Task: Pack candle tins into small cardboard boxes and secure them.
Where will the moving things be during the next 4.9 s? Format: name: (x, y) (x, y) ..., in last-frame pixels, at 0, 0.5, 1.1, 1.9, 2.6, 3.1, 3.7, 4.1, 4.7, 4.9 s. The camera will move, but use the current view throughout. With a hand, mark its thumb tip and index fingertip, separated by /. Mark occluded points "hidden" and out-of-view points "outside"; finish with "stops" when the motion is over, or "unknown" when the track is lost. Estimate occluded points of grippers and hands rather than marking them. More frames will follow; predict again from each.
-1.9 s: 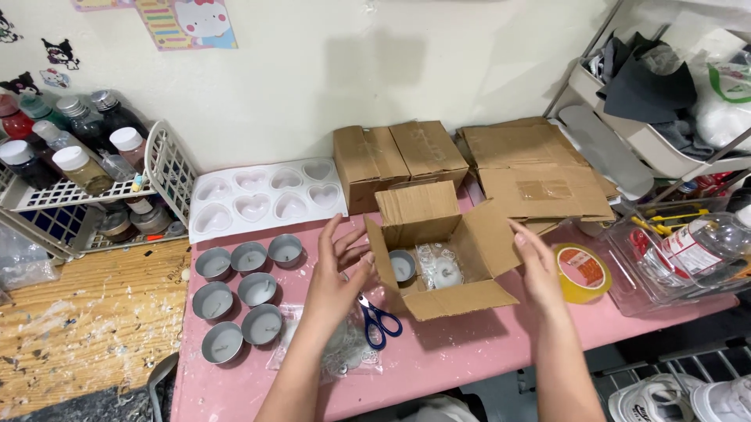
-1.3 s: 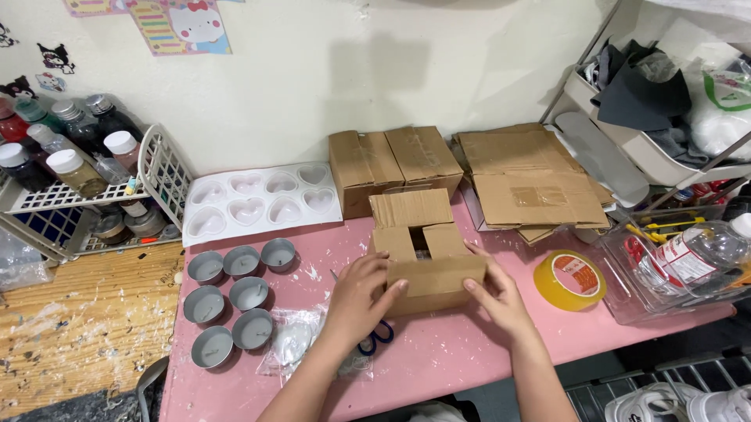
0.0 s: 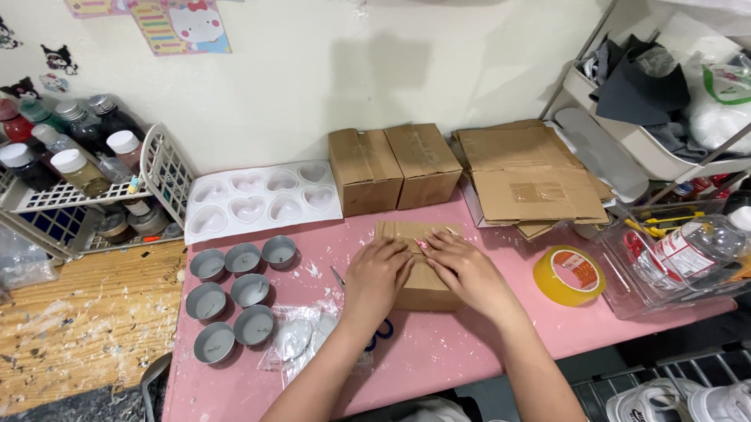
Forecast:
left hand: (410, 264)/(406, 253) (408, 284)/(408, 259) (413, 278)/(410, 260) (414, 287)/(412, 262) (410, 259)/(393, 209) (417, 256)/(397, 216) (408, 269)/(398, 221) (408, 260)/(395, 222) (408, 254)/(394, 223) (395, 232)/(390, 216)
right hand: (433, 264)/(425, 250) (432, 271)/(434, 259) (445, 269)/(443, 258) (436, 295)/(441, 266) (429, 259)/(445, 217) (425, 252)/(443, 219) (439, 268)/(433, 225) (437, 262)/(431, 228) (437, 256)/(430, 226) (444, 259)/(439, 218)

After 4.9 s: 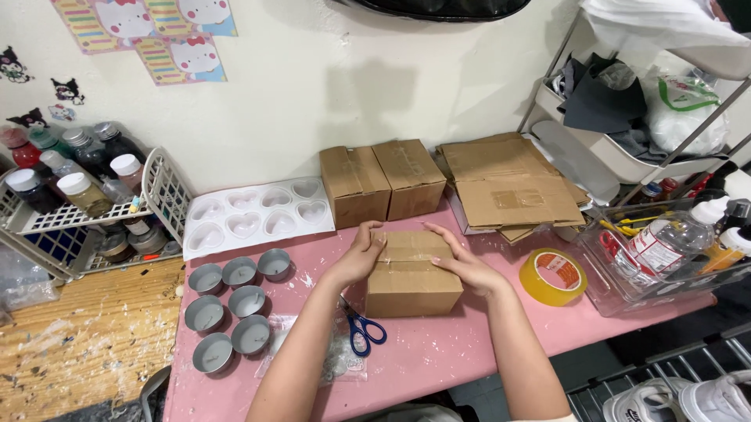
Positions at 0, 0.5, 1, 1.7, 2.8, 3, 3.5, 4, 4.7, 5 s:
small cardboard box: (414, 273) (400, 285) (362, 162) (354, 145) stops
small cardboard box: (509, 183) (509, 183) (509, 183) (509, 183) (537, 157) (538, 163) (407, 160) (444, 128) (442, 220) (456, 255)
stack of flattened cardboard boxes: (512, 195) (512, 195) (512, 195) (512, 195) (512, 195) (525, 197) (528, 189) (527, 186) (517, 179) (517, 179)
left hand: (386, 240)/(381, 226) (354, 260)/(356, 244) (342, 268)/(345, 256) (351, 277)/(349, 266) (378, 305)/(377, 293) (379, 307)/(377, 293) (439, 200)/(426, 198) (417, 208)/(405, 190) (378, 286)/(349, 247) (356, 278)/(351, 251)
right hand: (431, 263)/(425, 226) (425, 331)/(441, 260) (345, 192)/(397, 150) (367, 193)/(415, 164) (476, 217)/(454, 217) (476, 223)/(465, 223) (446, 236)/(451, 208) (449, 207)/(474, 181) (487, 274)/(489, 254) (498, 292)/(512, 272)

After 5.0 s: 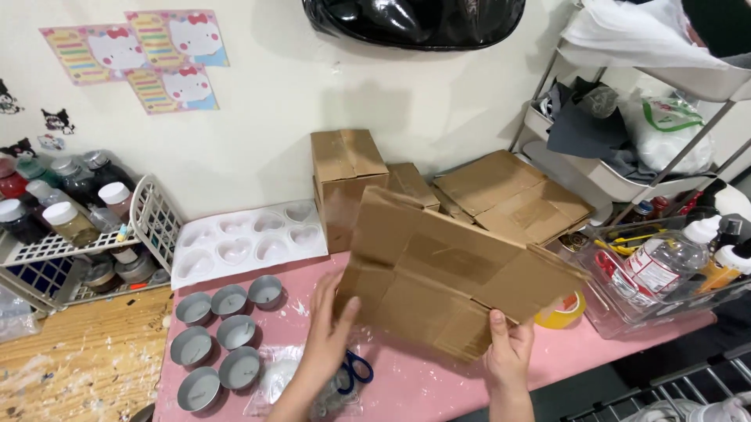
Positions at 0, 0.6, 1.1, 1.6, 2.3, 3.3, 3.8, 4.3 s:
small cardboard box: (452, 275) (427, 290) (420, 314) (416, 307) (393, 263) (416, 290) (413, 296) (412, 315)
left hand: (351, 302)/(346, 275) (363, 308)/(366, 304) (380, 361)/(384, 343) (379, 361)/(382, 338) (293, 318)/(291, 265) (389, 304)/(359, 247) (383, 280)/(372, 248) (401, 310)/(395, 269)
right hand: (496, 312)/(509, 291) (521, 319)/(539, 281) (402, 327)/(417, 271) (426, 362)/(405, 267) (446, 308)/(442, 211) (460, 291)/(503, 227) (446, 273)/(441, 255) (437, 304)/(423, 288)

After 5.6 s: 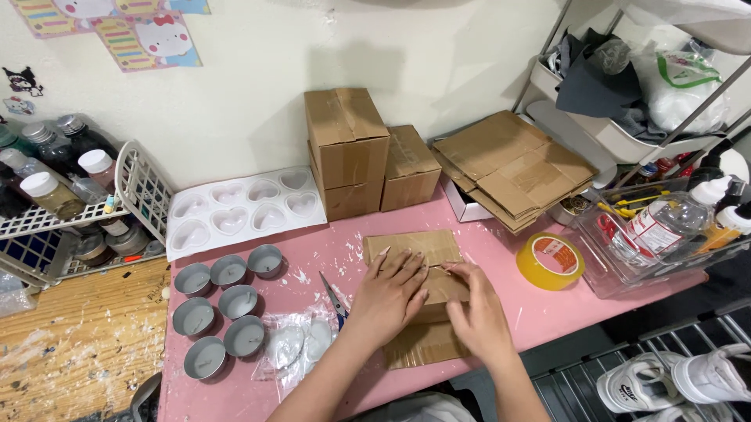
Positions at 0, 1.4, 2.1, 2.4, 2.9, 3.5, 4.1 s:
small cardboard box: (418, 291) (416, 271) (424, 244) (409, 240) (420, 251) (420, 260) (433, 260)
left hand: (424, 292)/(422, 268) (397, 268)/(358, 233) (353, 286)/(361, 244) (359, 258)/(357, 236) (383, 304)/(368, 231) (400, 297)/(397, 285) (402, 302)/(416, 278)
right hand: (452, 295)/(453, 268) (456, 280)/(462, 256) (475, 301)/(487, 259) (455, 278)/(484, 236) (467, 267)/(485, 228) (469, 241)/(467, 219) (466, 244)/(475, 213)

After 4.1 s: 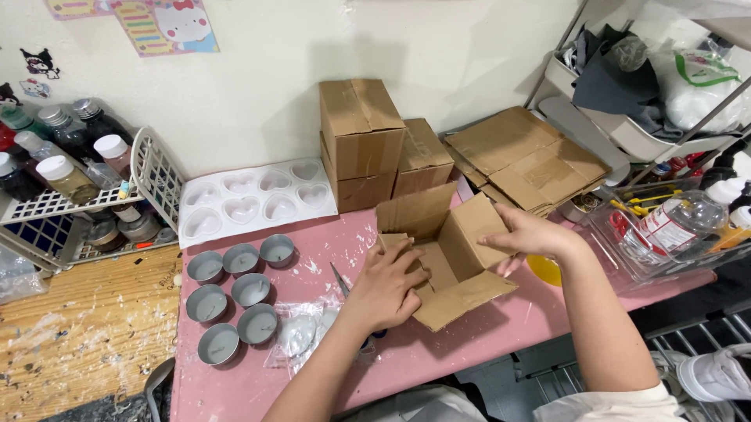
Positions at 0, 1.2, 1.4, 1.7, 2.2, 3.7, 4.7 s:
small cardboard box: (444, 256) (428, 266) (432, 268) (426, 268) (430, 266) (424, 272) (425, 262)
gray candle tin: (277, 250) (277, 250) (277, 250) (277, 250) (277, 250) (362, 204) (398, 269)
left hand: (413, 296)/(427, 273) (430, 314)/(388, 262) (435, 326)/(416, 217) (419, 319)/(405, 225) (414, 313)/(396, 222) (410, 317)/(383, 228) (410, 318)/(392, 232)
right hand: (478, 241)/(486, 211) (458, 259)/(475, 259) (465, 260)/(475, 260) (464, 255)/(472, 244) (411, 274)/(425, 264) (363, 232)/(364, 191) (411, 278)/(401, 246)

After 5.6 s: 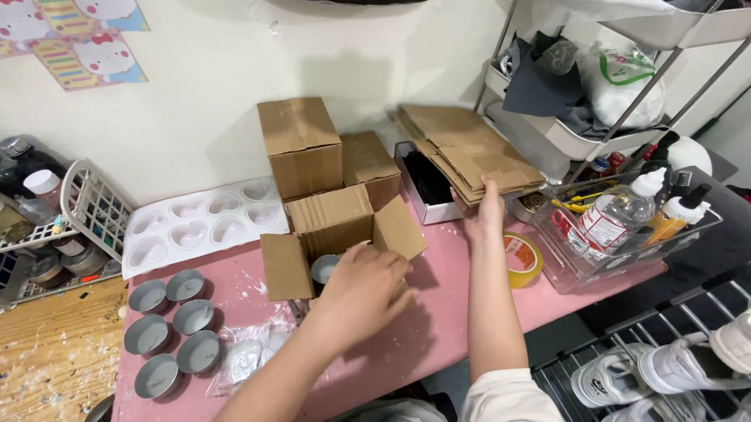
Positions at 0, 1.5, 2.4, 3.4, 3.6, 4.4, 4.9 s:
stack of flattened cardboard boxes: (472, 150) (499, 146) (463, 177) stops
small black paper bag: (427, 178) (443, 183) (366, 316) (336, 379) (337, 381) (357, 401) (353, 404)
left hand: (413, 297)/(407, 269) (436, 162)/(429, 160) (326, 308)/(326, 294) (328, 413)/(336, 400) (325, 398)/(330, 382) (366, 383)/(346, 340) (357, 396)/(345, 359)
right hand: (485, 175)/(474, 176) (517, 179)/(500, 168) (439, 287)/(416, 265) (353, 353)/(361, 363) (355, 352)/(370, 336) (249, 388)/(243, 323) (246, 339)/(236, 319)

